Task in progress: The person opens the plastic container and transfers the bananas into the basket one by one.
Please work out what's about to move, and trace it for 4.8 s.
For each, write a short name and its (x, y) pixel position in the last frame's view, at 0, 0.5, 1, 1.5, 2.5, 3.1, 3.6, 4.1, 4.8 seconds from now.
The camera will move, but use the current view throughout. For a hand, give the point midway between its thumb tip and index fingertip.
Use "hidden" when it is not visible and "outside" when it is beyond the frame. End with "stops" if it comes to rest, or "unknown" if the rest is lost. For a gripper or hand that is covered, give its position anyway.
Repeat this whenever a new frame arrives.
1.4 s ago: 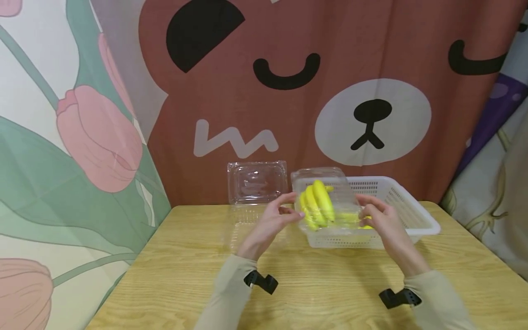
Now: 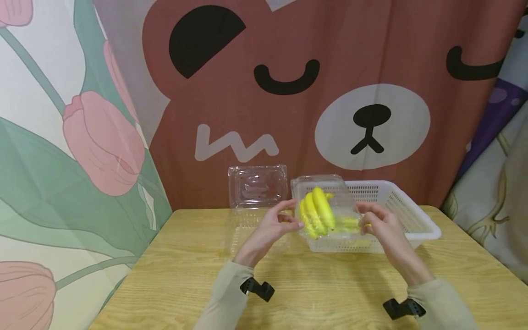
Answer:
clear plastic clamshell container: (327, 207) (329, 214) (339, 234) (349, 267) (349, 296) stops
bunch of yellow bananas: (316, 212) (317, 218) (326, 240) (335, 270) (339, 300) stops
left hand: (304, 213) (303, 219) (307, 237) (311, 259) (318, 288) (314, 282) stops
right hand: (363, 211) (365, 215) (378, 238) (388, 264) (386, 299) (395, 295) (357, 303) (344, 313) (344, 316)

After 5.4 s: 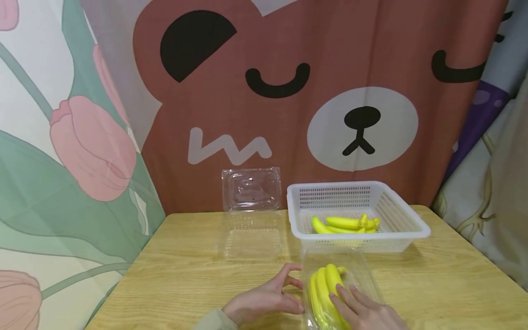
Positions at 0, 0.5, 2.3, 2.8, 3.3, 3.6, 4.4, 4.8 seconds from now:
right hand: (332, 317) (342, 304) unknown

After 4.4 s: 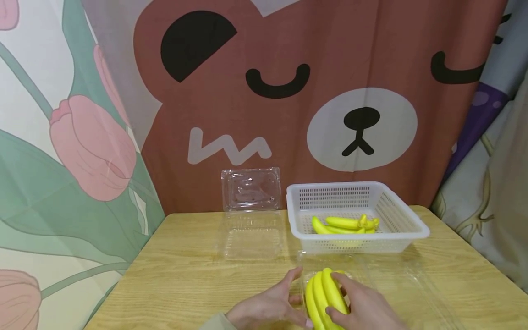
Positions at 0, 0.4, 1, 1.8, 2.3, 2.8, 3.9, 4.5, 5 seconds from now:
bunch of yellow bananas: (326, 301) (327, 299) (331, 291) (334, 273) (334, 248) (337, 224) (334, 209) (333, 211) (332, 217)
right hand: (331, 295) (333, 291) (339, 282) (343, 265) (348, 242) (349, 217) (339, 199) (334, 201) (332, 210)

